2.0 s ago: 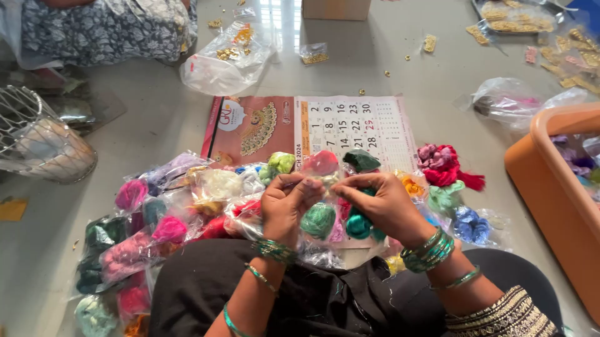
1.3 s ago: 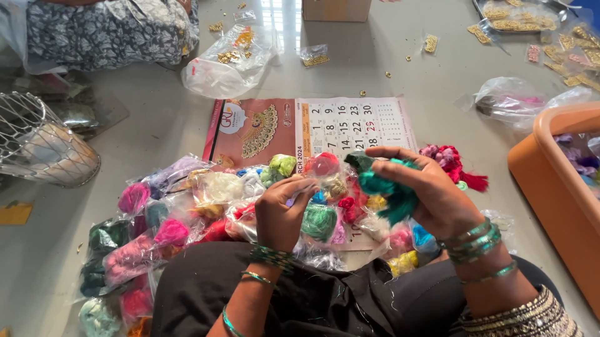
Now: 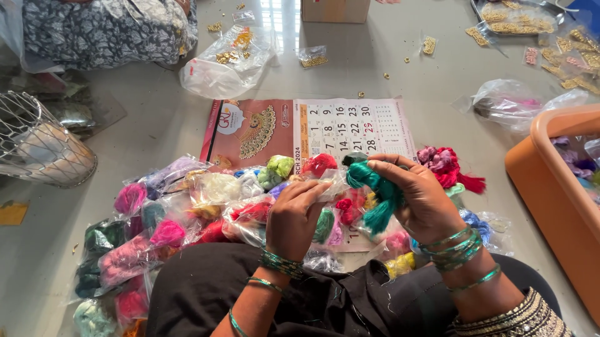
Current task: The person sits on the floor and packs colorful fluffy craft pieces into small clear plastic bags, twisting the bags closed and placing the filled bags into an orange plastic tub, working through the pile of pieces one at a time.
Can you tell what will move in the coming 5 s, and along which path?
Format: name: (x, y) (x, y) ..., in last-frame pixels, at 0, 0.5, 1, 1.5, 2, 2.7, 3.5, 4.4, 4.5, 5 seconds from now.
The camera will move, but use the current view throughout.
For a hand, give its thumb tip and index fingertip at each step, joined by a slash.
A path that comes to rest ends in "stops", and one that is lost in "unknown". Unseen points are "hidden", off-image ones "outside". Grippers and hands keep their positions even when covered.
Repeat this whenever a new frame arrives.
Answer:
teal thread bundle: (377, 192) (363, 197) (381, 193) (367, 193) (367, 201) (367, 276) outside (329, 195) (331, 203) (350, 188)
small clear plastic bag: (330, 189) (325, 195) (326, 189) (327, 192) (329, 201) (336, 265) outside (329, 197) (331, 204) (348, 188)
left hand: (321, 202)/(325, 183) (323, 201)/(325, 183) (320, 192)/(316, 186) (325, 197)/(321, 183) (333, 207)/(330, 192) (344, 260)/(343, 220) (354, 285)/(372, 258) (314, 179)/(331, 169) (315, 181)/(333, 171) (317, 197)/(316, 168)
right hand: (381, 162)/(372, 158) (367, 169)/(358, 164) (384, 163)/(374, 158) (371, 166)/(366, 160) (354, 185)/(354, 177) (364, 250)/(361, 227) (379, 331)/(358, 321) (340, 211)/(338, 171) (332, 216)/(327, 199) (354, 186)/(342, 180)

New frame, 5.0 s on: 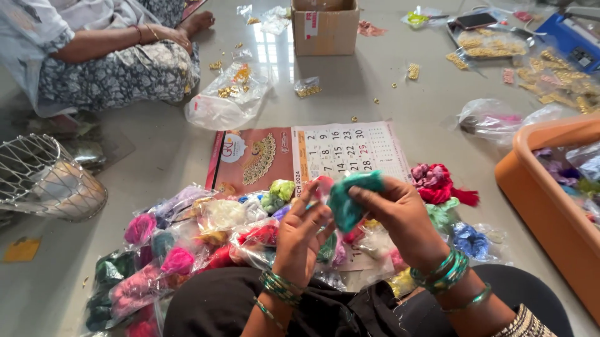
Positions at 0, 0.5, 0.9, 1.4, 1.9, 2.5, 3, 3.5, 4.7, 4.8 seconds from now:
teal thread bundle: (351, 199) (346, 211) (331, 203) (333, 214) (328, 224) (382, 230) (347, 249) stops
small clear plastic bag: (349, 199) (347, 209) (334, 200) (335, 210) (328, 222) (380, 227) (347, 248) stops
small clear plastic bag: hidden hidden hidden hidden hidden hidden hidden (346, 235) (319, 222) (319, 222)
left hand: (321, 210)/(318, 184) (339, 224)/(342, 206) (320, 211)/(326, 195) (330, 218)/(338, 212) (333, 220)/(336, 208) (298, 204)/(290, 187) (298, 209)/(297, 198) (335, 239)/(336, 222) (297, 222)/(306, 207) (298, 222)/(307, 207)
right hand: (354, 198)/(343, 193) (338, 225)/(324, 218) (368, 207)/(358, 188) (341, 242)/(329, 207) (346, 235)/(344, 211) (378, 209)/(375, 207) (349, 229)/(344, 216) (368, 237)/(364, 234) (439, 183)/(437, 171) (431, 197)/(428, 180)

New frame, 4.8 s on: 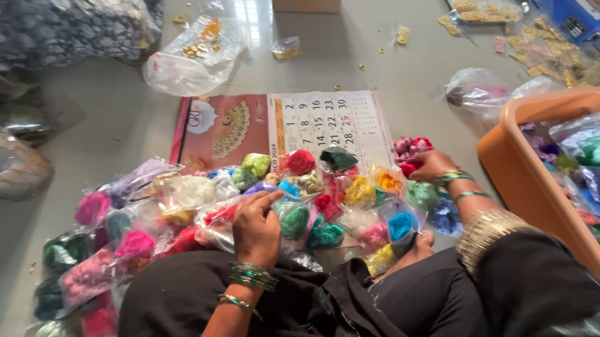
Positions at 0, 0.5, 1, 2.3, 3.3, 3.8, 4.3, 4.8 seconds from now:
crimson thread bundle: (409, 168) (430, 152) (281, 230) (296, 252) (291, 241) (288, 235) (307, 222) (295, 219)
small clear plastic bag: (293, 210) (292, 215) (288, 207) (303, 224) (304, 218) (305, 215) (316, 207) (309, 199)
left hand: (270, 210)/(280, 193) (275, 212)/(286, 204) (304, 216)/(296, 208) (305, 229)/(300, 212) (305, 229)/(312, 203) (291, 226)/(297, 196) (294, 232)/(307, 200) (298, 209)/(285, 183)
right hand: (412, 178)/(410, 161) (445, 130)/(432, 131) (310, 194)/(299, 193) (313, 228)/(303, 214) (315, 240)/(308, 229) (320, 234)/(312, 205) (306, 254)/(301, 236) (332, 203)/(325, 195)

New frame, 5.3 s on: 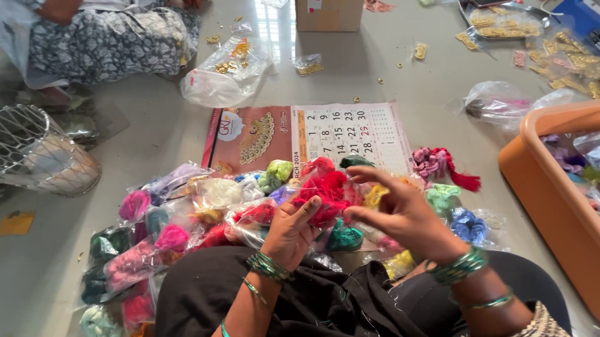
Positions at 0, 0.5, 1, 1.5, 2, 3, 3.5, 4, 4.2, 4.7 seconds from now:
crimson thread bundle: (323, 198) (326, 212) (325, 206) (326, 200) (306, 206) (289, 200) (319, 252) (294, 201) (293, 199) (271, 186)
small clear plastic bag: (326, 198) (326, 211) (324, 206) (329, 200) (309, 207) (292, 197) (320, 249) (296, 198) (294, 197) (273, 185)
left hand: (314, 198)/(324, 184) (327, 212)/(336, 210) (310, 199)/(334, 195) (326, 212)/(332, 197) (312, 200)/(316, 192) (299, 208)/(300, 207) (314, 273)/(310, 264) (308, 205)/(295, 201) (309, 205)/(300, 199) (287, 191)/(285, 191)
right hand: (353, 212)/(349, 172) (324, 247)/(314, 204) (324, 241)/(320, 188) (348, 226)/(344, 185) (357, 229)/(347, 183) (487, 133)/(474, 161) (359, 221)/(366, 224) (339, 227)/(336, 225) (344, 219)/(332, 214) (369, 198)/(359, 200)

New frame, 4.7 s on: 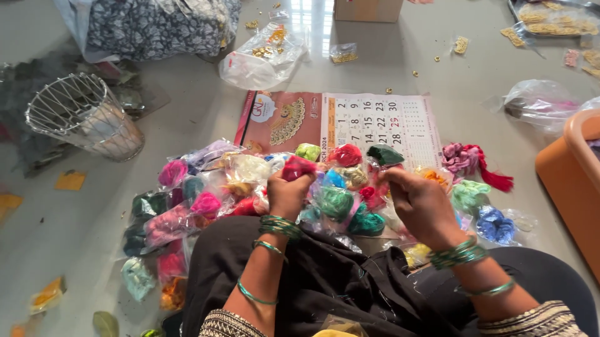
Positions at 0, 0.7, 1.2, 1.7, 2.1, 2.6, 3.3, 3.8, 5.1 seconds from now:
crimson thread bundle: (297, 168) (345, 186) (344, 209) (367, 159) (349, 153) stops
small clear plastic bag: (299, 168) (348, 183) (346, 205) (367, 160) (349, 152) stops
small clear plastic bag: hidden hidden hidden (338, 247) (338, 247) (338, 247) (338, 247) (338, 244) (343, 195)
left hand: (313, 174)/(310, 174) (335, 176)/(352, 179) (350, 190)/(359, 174) (281, 166)/(281, 157) (293, 172)/(296, 167) (345, 254)/(343, 257) (335, 313)/(333, 310) (332, 324)/(339, 316) (333, 318)/(341, 313)
right hand: (394, 184)/(384, 186) (367, 196)/(363, 183) (360, 214)/(351, 207) (372, 167)/(368, 159) (348, 183)/(347, 175) (403, 197)/(395, 186) outside (350, 251)/(341, 235) (357, 210)/(354, 206)

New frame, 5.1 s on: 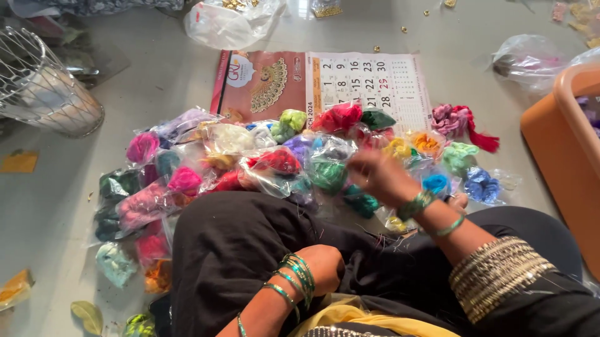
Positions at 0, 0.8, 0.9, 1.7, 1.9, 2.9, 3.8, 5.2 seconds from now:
small clear plastic bag: (336, 159) (361, 183) (359, 182) (339, 158) (350, 168) (353, 194) (376, 196) (349, 144)
dusty pink thread bundle: (449, 122) (449, 122) (449, 122) (449, 122) (443, 117) (475, 96) (459, 292) (414, 117)
left hand: (328, 280)/(335, 275) (333, 270)/(341, 268) (342, 224)/(349, 221) (334, 153)/(335, 153) (339, 157)/(344, 156) (351, 166)/(354, 184) (355, 187)/(357, 178) (344, 142)/(342, 136)
right hand: (352, 173)/(348, 170) (384, 170)/(379, 167) (389, 169)/(381, 165) (473, 117)/(470, 128) (448, 125)/(453, 132) (509, 57)/(489, 59) (429, 205)/(411, 202) (383, 127)/(380, 124)

